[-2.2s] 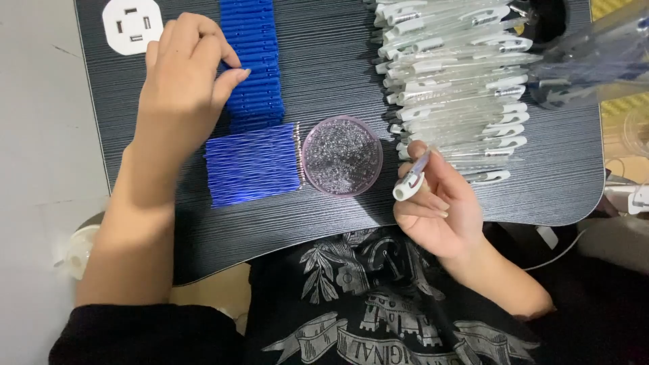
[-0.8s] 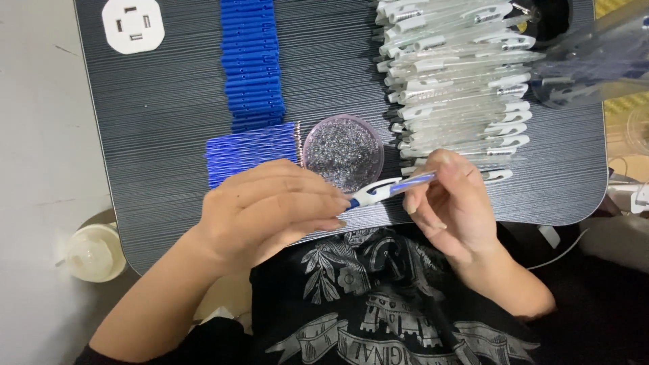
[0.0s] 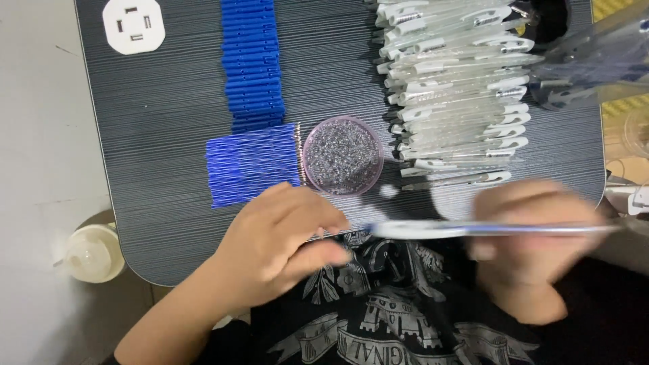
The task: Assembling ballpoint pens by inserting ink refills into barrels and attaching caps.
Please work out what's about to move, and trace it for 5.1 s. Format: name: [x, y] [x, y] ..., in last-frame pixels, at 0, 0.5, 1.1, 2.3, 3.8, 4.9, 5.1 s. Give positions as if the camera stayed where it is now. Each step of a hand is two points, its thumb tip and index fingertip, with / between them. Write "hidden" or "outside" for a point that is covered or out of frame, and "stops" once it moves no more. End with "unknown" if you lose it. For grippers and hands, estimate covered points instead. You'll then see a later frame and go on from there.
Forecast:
clear pen barrel with white clip: [456, 182] [456, 182] [441, 197] [418, 174] [458, 178] [517, 172] [517, 173]
left hand: [348, 259]/[341, 230] [212, 253]/[254, 222] [299, 217]/[303, 201] [355, 182]/[356, 183] [348, 175]/[344, 159] [259, 206]/[262, 198] [259, 203]/[259, 198]
right hand: [503, 234]/[497, 215] [621, 154]/[635, 147] [450, 204]/[450, 190] [462, 160]/[456, 158] [478, 158]/[471, 164] [539, 153]/[524, 152] [538, 154]/[523, 153]

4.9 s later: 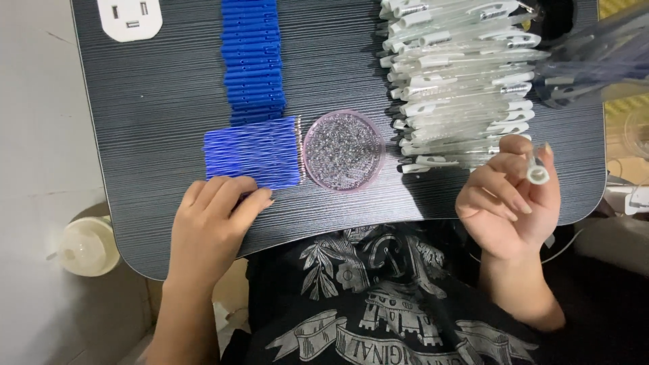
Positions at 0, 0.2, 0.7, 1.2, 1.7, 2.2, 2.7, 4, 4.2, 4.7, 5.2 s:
clear pen barrel with white clip: [535, 170] [535, 171] [527, 170] [518, 169] [436, 187] [421, 188] [387, 204] [419, 196] [418, 184] [420, 172] [397, 188]
blue pen cap: hidden hidden hidden hidden hidden hidden hidden [253, 110] [258, 119] [337, 173] [322, 182]
blue ink refill: hidden hidden hidden hidden [287, 205] [317, 210] [365, 211] [422, 192] [424, 181] [422, 171] [403, 187]
left hand: [260, 200]/[263, 193] [260, 198]/[260, 192] [264, 195]/[257, 189] [263, 196]/[259, 190] [273, 206]/[279, 209] [300, 211]/[304, 212] [329, 227]/[314, 219] [249, 112]/[238, 103] [263, 120]/[250, 114] [328, 176]/[317, 171] [310, 186]/[319, 176]
right hand: [547, 152]/[533, 150] [546, 153]/[532, 152] [541, 154]/[527, 153] [532, 156]/[519, 152] [470, 177]/[457, 178] [447, 175]/[439, 176] [410, 200]/[407, 190] [442, 176]/[433, 175] [450, 169]/[439, 171] [445, 170]/[443, 166] [415, 197]/[415, 186]

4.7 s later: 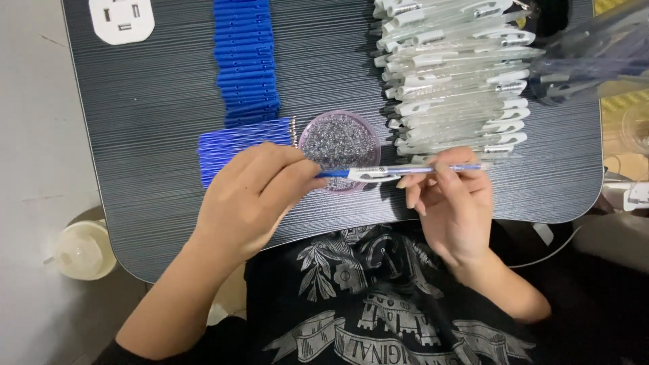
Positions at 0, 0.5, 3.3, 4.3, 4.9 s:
clear pen barrel with white clip: [416, 171] [393, 188] hidden hidden hidden
clear pen barrel with white clip: hidden hidden [468, 187] [450, 193] [441, 185]
blue pen cap: [333, 173] [318, 183] hidden hidden hidden
blue ink refill: [418, 170] [399, 187] hidden hidden hidden
left hand: [324, 177]/[313, 172] [306, 187]/[315, 177] [353, 355]/[335, 354] [339, 180]/[333, 172] [353, 173]/[350, 163]
right hand: [441, 169]/[439, 166] [412, 197]/[411, 186] [471, 184]/[481, 180] [447, 194]/[453, 181] [438, 189]/[437, 174]

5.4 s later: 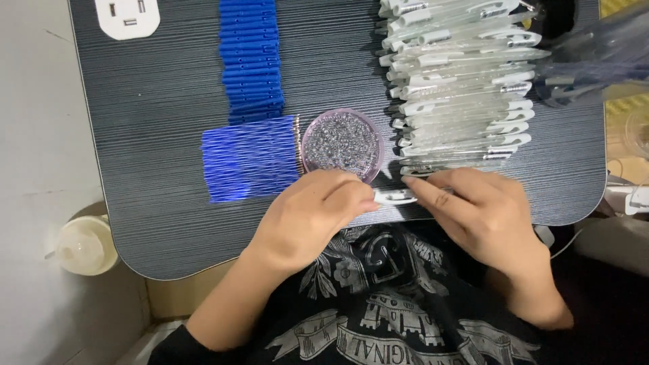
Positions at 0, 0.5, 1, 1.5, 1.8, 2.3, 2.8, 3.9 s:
clear pen barrel with white clip: [426, 195] [441, 212] [437, 206] [472, 204] [472, 196] [411, 153] [427, 167] [396, 172]
blue ink refill: hidden hidden [252, 122] [252, 119] [256, 110] [303, 154] [432, 166] hidden
left hand: [373, 208]/[363, 200] [289, 179]/[281, 172] [225, 136]/[220, 124] [219, 128]/[211, 125] [217, 127]/[207, 118] [259, 157]/[247, 157] [277, 146]/[262, 121] [289, 172]/[290, 153]
right hand: [428, 199]/[411, 182] [426, 221]/[427, 205] [415, 214]/[417, 200] [440, 205]/[437, 197] [441, 195]/[448, 182] [414, 145]/[410, 129] [406, 178]/[407, 163] [395, 181]/[377, 159]

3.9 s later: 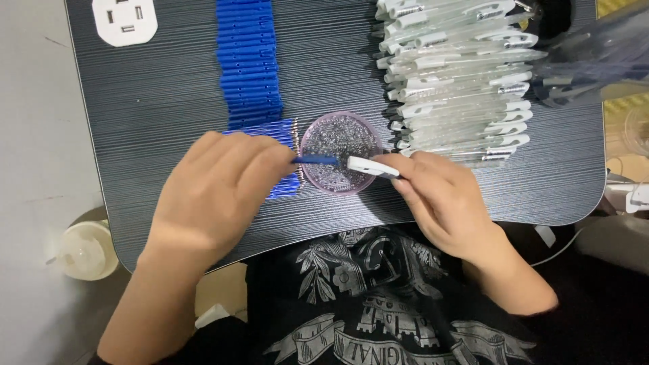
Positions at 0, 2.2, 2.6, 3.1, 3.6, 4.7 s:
clear pen barrel with white clip: [456, 168] [456, 168] [452, 172] [449, 202] [434, 174] [508, 176]
left hand: [289, 172]/[289, 154] [332, 220]/[319, 198] [340, 188]/[337, 181] [358, 167]/[353, 155] [359, 190]/[360, 174] [254, 207]/[246, 199]

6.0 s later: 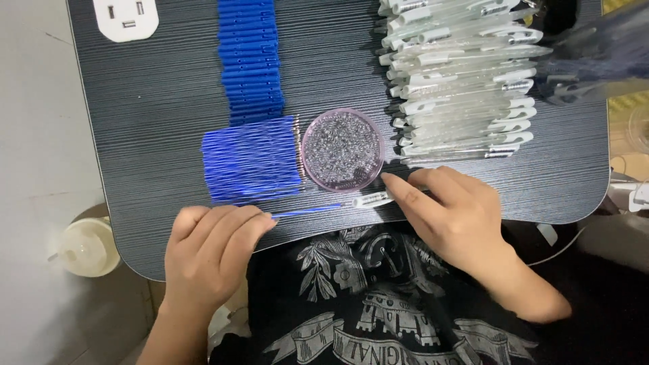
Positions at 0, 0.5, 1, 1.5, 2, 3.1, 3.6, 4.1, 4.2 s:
clear pen barrel with white clip: [401, 196] [396, 210] [437, 207] [410, 207] [411, 190] [392, 219] hidden hidden hidden
blue pen cap: hidden hidden hidden [270, 103] [344, 179] [349, 219] hidden hidden hidden
blue ink refill: [302, 211] [379, 214] hidden hidden hidden hidden hidden hidden hidden
left hand: [266, 217]/[268, 214] [312, 220]/[291, 187] [244, 91]/[239, 73] [264, 104]/[258, 100] [311, 165]/[322, 169] [365, 223]/[339, 213] [349, 244]/[324, 212] [344, 215]/[326, 196] [336, 197]/[327, 194]
right hand: [400, 185]/[387, 175] [389, 210]/[385, 196] [398, 204]/[398, 190] [398, 203]/[390, 184] [396, 198]/[394, 181] [380, 216]/[375, 195] unknown

